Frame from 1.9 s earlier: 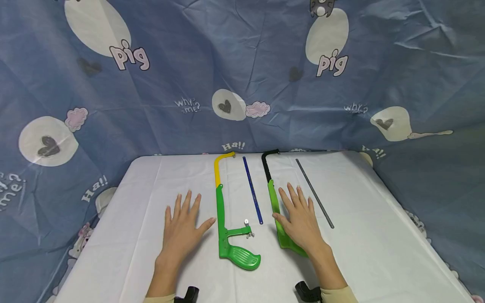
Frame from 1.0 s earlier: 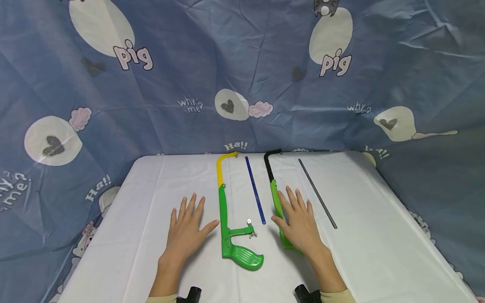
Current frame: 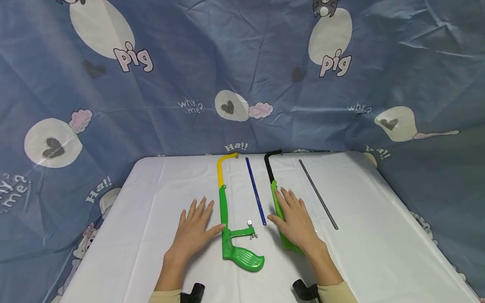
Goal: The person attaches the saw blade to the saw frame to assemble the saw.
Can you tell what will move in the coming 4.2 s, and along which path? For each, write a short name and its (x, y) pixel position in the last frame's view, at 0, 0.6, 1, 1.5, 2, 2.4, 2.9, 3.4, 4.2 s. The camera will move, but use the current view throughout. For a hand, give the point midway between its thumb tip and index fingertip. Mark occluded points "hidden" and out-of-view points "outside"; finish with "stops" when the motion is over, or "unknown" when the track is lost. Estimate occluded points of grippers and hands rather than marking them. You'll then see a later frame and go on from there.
right hand: (267, 203) (258, 207) (256, 211) (253, 214) (258, 215) (261, 219) (261, 221) (259, 221) (255, 208)

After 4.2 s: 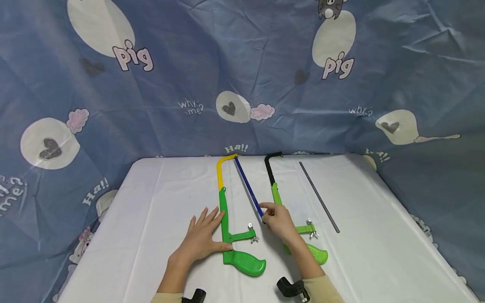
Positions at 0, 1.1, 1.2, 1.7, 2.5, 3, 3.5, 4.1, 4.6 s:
right hand: (256, 211) (252, 211) (251, 212) (246, 215) (245, 219) (247, 220) (248, 226) (253, 240) (255, 241)

